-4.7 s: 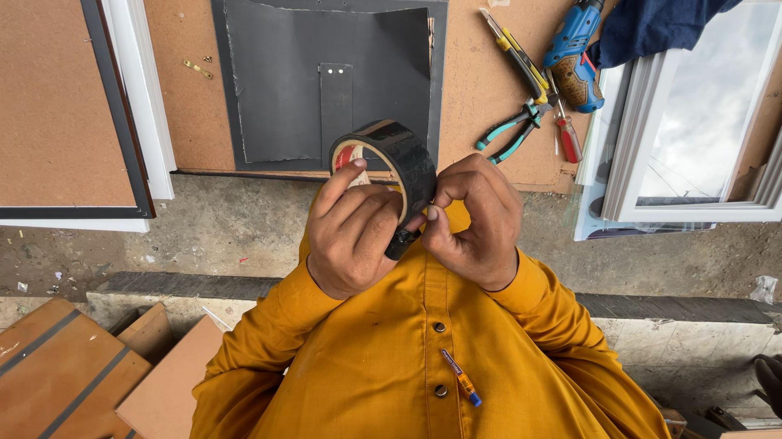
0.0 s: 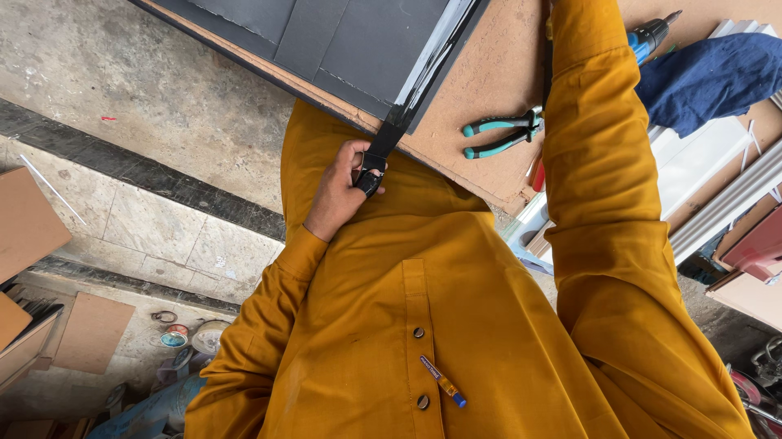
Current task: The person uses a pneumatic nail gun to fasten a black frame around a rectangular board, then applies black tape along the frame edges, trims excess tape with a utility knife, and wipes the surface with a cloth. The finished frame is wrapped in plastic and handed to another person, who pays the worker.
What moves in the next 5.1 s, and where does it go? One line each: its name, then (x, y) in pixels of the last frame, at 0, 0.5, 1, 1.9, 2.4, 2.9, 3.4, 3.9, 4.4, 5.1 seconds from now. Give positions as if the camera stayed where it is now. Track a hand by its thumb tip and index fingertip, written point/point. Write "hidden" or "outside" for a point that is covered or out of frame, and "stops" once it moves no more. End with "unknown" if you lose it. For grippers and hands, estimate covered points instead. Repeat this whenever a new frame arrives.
roll of black tape: (369, 176) (371, 172) (374, 165) (375, 164) (382, 166) (380, 165) (362, 166) (354, 173) (356, 173) (354, 179)
dark blue cloth: (709, 79) (709, 79) (709, 79) (432, 100) (463, 48) outside (428, 107) outside stops
yellow and black utility knife: hidden hidden (563, 54) (563, 54) (563, 54) (563, 54) (563, 54) (557, 27) (442, 142) (410, 161)
left hand: (379, 172)/(373, 146) (389, 127)/(366, 158) (387, 123)/(368, 155) (374, 138)/(366, 150) (395, 131)/(372, 163) (395, 128)/(372, 160) (348, 99)/(355, 135) (345, 107)/(352, 149) (353, 106)/(360, 153) (363, 108)/(357, 161)

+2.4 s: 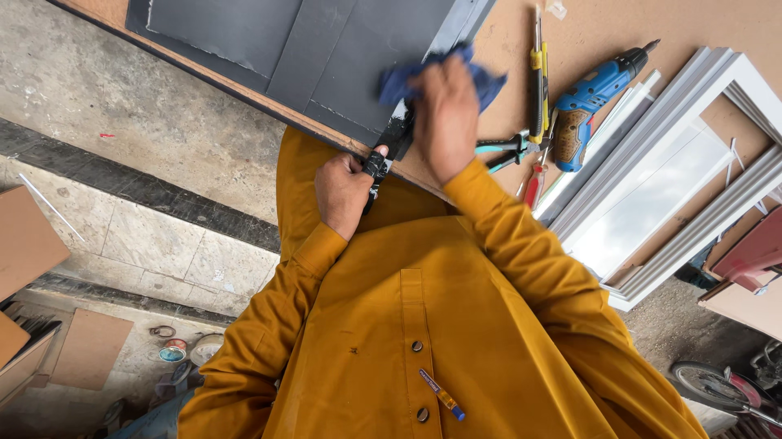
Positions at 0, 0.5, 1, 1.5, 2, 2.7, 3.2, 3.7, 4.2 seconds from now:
roll of black tape: (371, 185) (370, 185) (352, 185) (344, 192) (347, 192) (345, 199) (344, 198) (342, 202) (344, 196)
dark blue cloth: (442, 80) (537, 20) (408, 136) (621, 19) stops
yellow and black utility knife: (539, 83) (539, 83) (539, 83) (532, 56) (426, 166) (397, 182) (398, 188) (408, 195) (387, 132)
left hand: (383, 152)/(362, 182) (383, 150)/(361, 180) (337, 124)/(345, 155) (335, 132)/(342, 170) (342, 130)/(350, 173) stops
right hand: (426, 98)/(423, 83) outside (373, 171)/(367, 159) (514, 71)/(560, 44) (425, 187)/(440, 156) (414, 201)/(407, 170) (414, 206)/(408, 176) (425, 213)/(420, 183) (374, 161)/(407, 130)

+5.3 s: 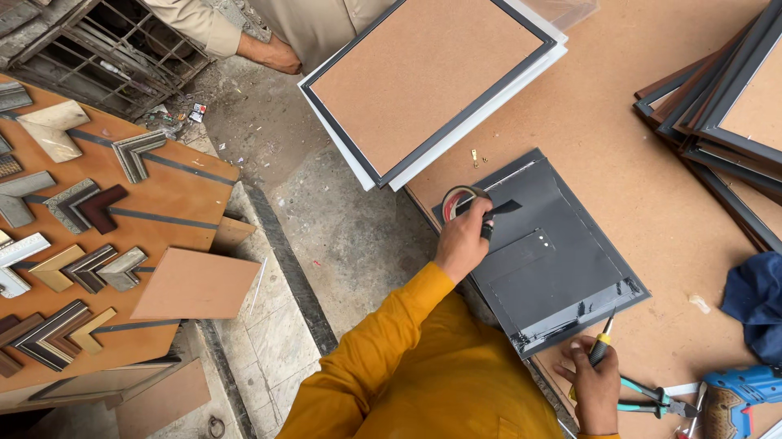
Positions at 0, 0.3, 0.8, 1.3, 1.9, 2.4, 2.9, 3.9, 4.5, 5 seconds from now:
roll of black tape: (466, 207) (467, 184) (469, 183) (460, 190) (469, 257) (440, 266) (409, 276) (418, 286) stops
yellow and black utility knife: (601, 344) (595, 346) (598, 345) (614, 342) (678, 296) stops
left hand: (483, 229)/(487, 208) (496, 196)/(492, 178) (502, 199)/(495, 175) (487, 201)/(483, 176) (481, 255)/(481, 246) (446, 278)/(449, 260) (436, 292)/(429, 243) (429, 291)/(433, 263) stops
right hand: (578, 345)/(585, 343) (577, 344)/(590, 334) (580, 337)/(591, 331) (601, 335)/(614, 320) (608, 297)/(617, 281) (473, 258)/(473, 261) (575, 169)/(578, 173) (540, 164)/(550, 164) stops

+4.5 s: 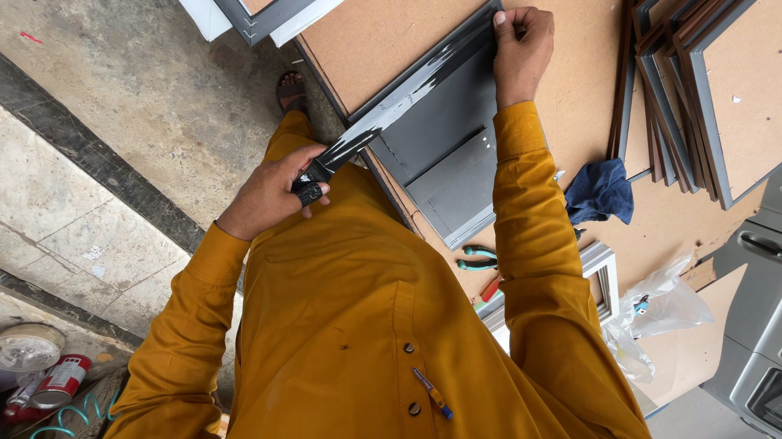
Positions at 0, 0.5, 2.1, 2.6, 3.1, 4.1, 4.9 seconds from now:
roll of black tape: (307, 180) (304, 176) (323, 148) (331, 140) (332, 138) (343, 142) (335, 139)
dark blue cloth: (600, 191) (600, 191) (600, 191) (600, 191) (600, 191) (385, 111) (504, 8)
left hand: (324, 187)/(330, 146) (324, 183)/(326, 146) (350, 147)/(328, 147) (363, 130)/(328, 145) (362, 127)/(331, 144) (358, 129)/(330, 145) (355, 138)/(329, 143)

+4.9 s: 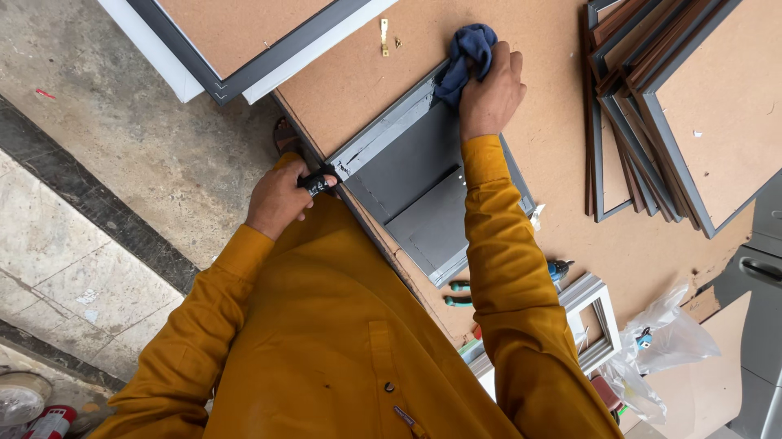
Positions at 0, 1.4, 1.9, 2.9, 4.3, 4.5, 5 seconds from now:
roll of black tape: (312, 180) (304, 182) (302, 176) (293, 185) (349, 100) (363, 73) (399, 17)
black picture frame with stand: (431, 171) (431, 171) (431, 171) (431, 171) (451, 174) (446, 156) (459, 145)
dark blue cloth: (467, 59) (569, 194) stops
yellow and black utility knife: (538, 219) (538, 219) (515, 235) (361, 201) (505, 219) (495, 203) (509, 201)
left hand: (331, 180)/(307, 185) (323, 168)/(302, 186) (315, 163)/(299, 179) (328, 161)/(308, 191) (379, 128)/(384, 107) (394, 93)/(394, 80) (437, 55)/(438, 32)
right hand: (477, 69)/(485, 56) (559, 218)/(585, 220) (493, 245)/(501, 239) (372, 217)/(373, 187) (488, 208)/(497, 206) (475, 193)/(481, 193) (448, 184)/(451, 178)

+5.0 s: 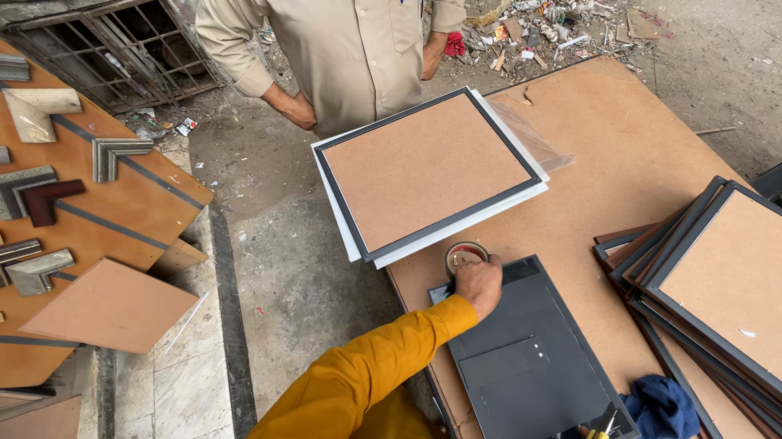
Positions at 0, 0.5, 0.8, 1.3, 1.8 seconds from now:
roll of black tape: (467, 261) (541, 268) (548, 275) (491, 397) outside
black picture frame with stand: (532, 360) (499, 358) (499, 351) (496, 341) (496, 341)
yellow and black utility knife: (601, 429) outside (443, 434) (594, 436) outside
left hand: (493, 281)/(491, 268) (553, 289)/(560, 287) (551, 298)/(566, 297) (511, 393)/(517, 393) outside
right hand: (530, 403)/(535, 401) outside/(458, 428) (445, 435)/(440, 421) (569, 438)/(589, 426) (508, 438)/(507, 438)

